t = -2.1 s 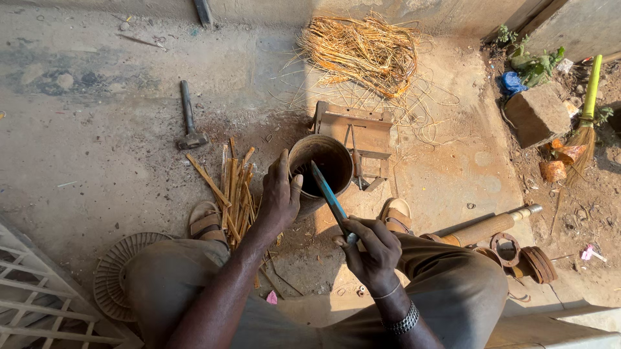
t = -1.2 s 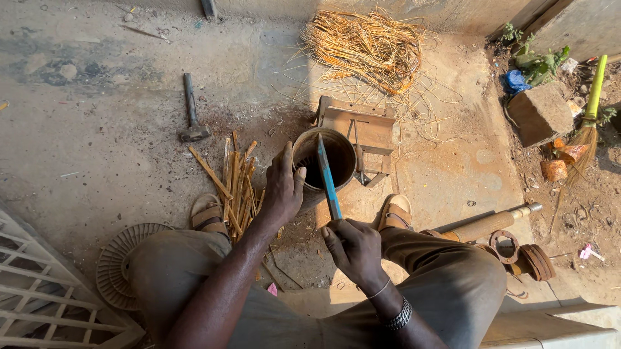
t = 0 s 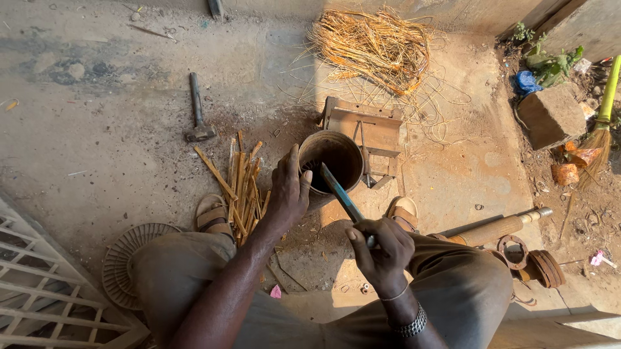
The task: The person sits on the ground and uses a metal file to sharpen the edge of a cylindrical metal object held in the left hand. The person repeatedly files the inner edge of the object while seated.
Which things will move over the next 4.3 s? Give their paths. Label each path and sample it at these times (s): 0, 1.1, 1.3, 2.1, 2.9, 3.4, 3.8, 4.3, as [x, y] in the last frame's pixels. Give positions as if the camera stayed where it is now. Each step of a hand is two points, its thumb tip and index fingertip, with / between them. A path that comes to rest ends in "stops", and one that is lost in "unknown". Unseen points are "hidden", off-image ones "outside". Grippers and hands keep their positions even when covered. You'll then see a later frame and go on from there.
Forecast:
blue metal chisel-like file: [344, 201] [335, 189] [338, 196] [346, 206] [341, 191] [338, 193] [336, 192] [344, 209]
right hand: [345, 227]/[355, 230] [343, 218]/[348, 211] [353, 226]/[351, 225] [349, 228]/[354, 226] [349, 215]/[353, 211] [342, 228]/[350, 228] [339, 232]/[344, 225] [340, 243]/[352, 246]

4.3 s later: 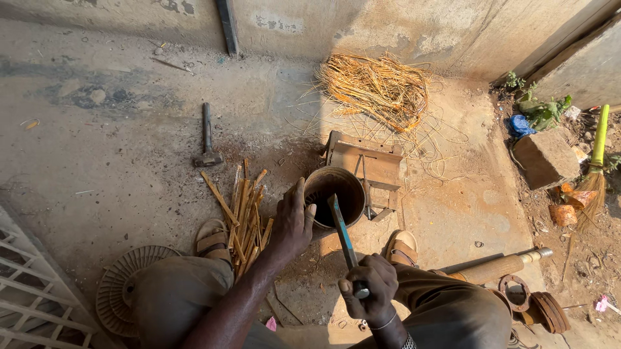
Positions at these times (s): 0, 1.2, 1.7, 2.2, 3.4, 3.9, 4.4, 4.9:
blue metal chisel-like file: [345, 240] [341, 231] [348, 241] [342, 231] [349, 240] [348, 235] [344, 228] [341, 221]
right hand: [341, 274]/[353, 278] [343, 262]/[355, 270] [352, 274]/[357, 279] [353, 269]/[362, 279] [359, 272]/[360, 278] [356, 272]/[361, 278] [351, 270]/[354, 271] [350, 276]/[355, 277]

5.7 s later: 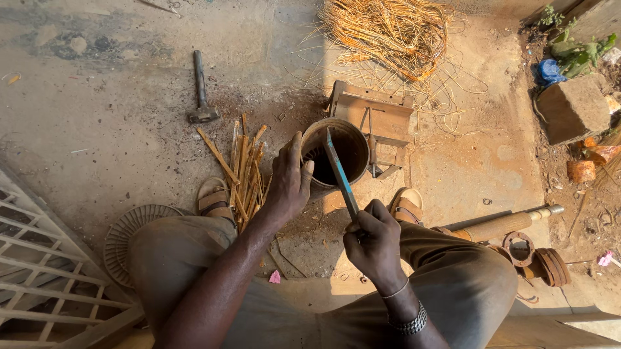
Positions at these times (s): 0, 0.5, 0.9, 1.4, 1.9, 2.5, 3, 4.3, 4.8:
blue metal chisel-like file: [343, 179] [340, 178] [345, 193] [338, 182] [333, 175] [336, 181] [333, 177] [339, 197] [344, 194]
right hand: [356, 234]/[356, 236] [347, 237]/[350, 235] [348, 239]/[350, 240] [340, 238]/[342, 233] [335, 244]/[339, 244] [338, 242]/[341, 240] [337, 244]/[345, 243] [326, 241]/[331, 223] [341, 206]/[341, 208]

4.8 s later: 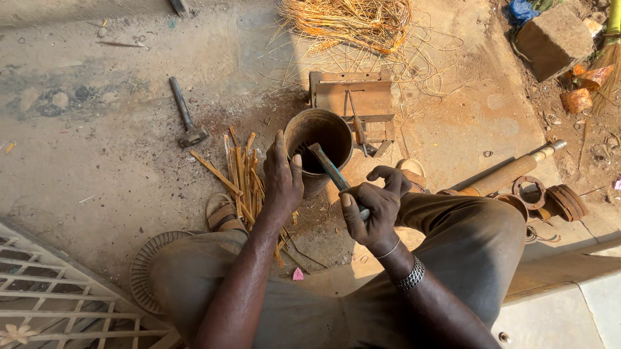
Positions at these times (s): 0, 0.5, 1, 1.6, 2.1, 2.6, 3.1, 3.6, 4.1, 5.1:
blue metal chisel-like file: [339, 179] [329, 165] [333, 169] [330, 166] [341, 179] [343, 179] [342, 178] [332, 167] [333, 167] [341, 177]
right hand: [338, 191]/[340, 193] [335, 182]/[347, 191] [342, 183]/[350, 189] [338, 188]/[350, 191] [348, 191]/[359, 199] [350, 187]/[360, 197] [345, 195]/[353, 196] [340, 191]/[352, 190] [345, 190]/[356, 199] [349, 187]/[361, 199]

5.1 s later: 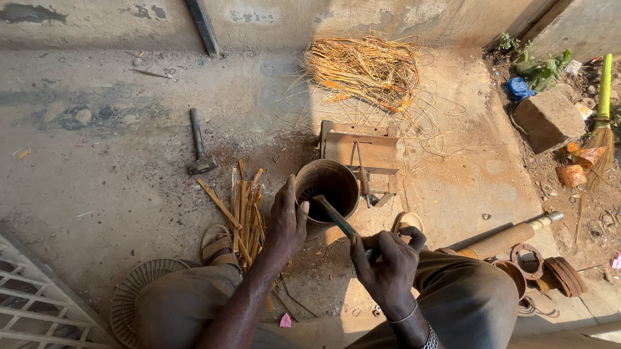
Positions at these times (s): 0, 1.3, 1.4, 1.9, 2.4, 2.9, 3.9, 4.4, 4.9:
blue metal chisel-like file: [343, 225] [340, 217] [344, 222] [334, 210] [342, 209] [339, 217] [347, 228] [349, 234] [346, 225]
right hand: [351, 236]/[361, 249] [355, 245]/[369, 259] [358, 244]/[372, 260] [344, 240]/[349, 226] [353, 240]/[361, 236] [355, 241]/[366, 255] [356, 242]/[366, 251] [354, 248]/[362, 257] [350, 250]/[361, 252]

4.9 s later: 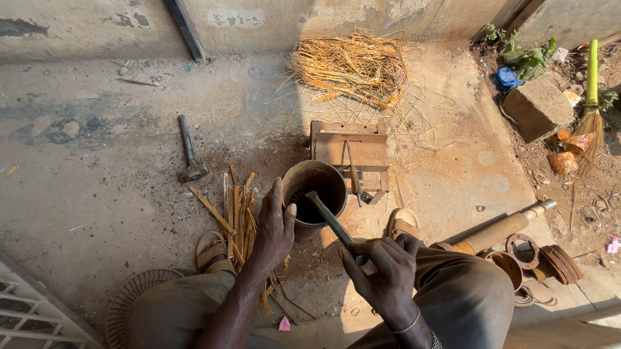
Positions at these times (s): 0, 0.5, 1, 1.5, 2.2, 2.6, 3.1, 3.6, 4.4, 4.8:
blue metal chisel-like file: [336, 226] [329, 216] [333, 215] [338, 219] [341, 223] [335, 212] [339, 222] [347, 225] [342, 223] [334, 210]
right hand: [341, 251]/[352, 252] [338, 252]/[350, 255] [347, 248]/[359, 254] [353, 240]/[363, 245] [359, 240]/[366, 241] [353, 242]/[361, 242] [355, 234]/[363, 239] [362, 230]/[368, 237] [353, 237]/[361, 238] [352, 231]/[363, 238]

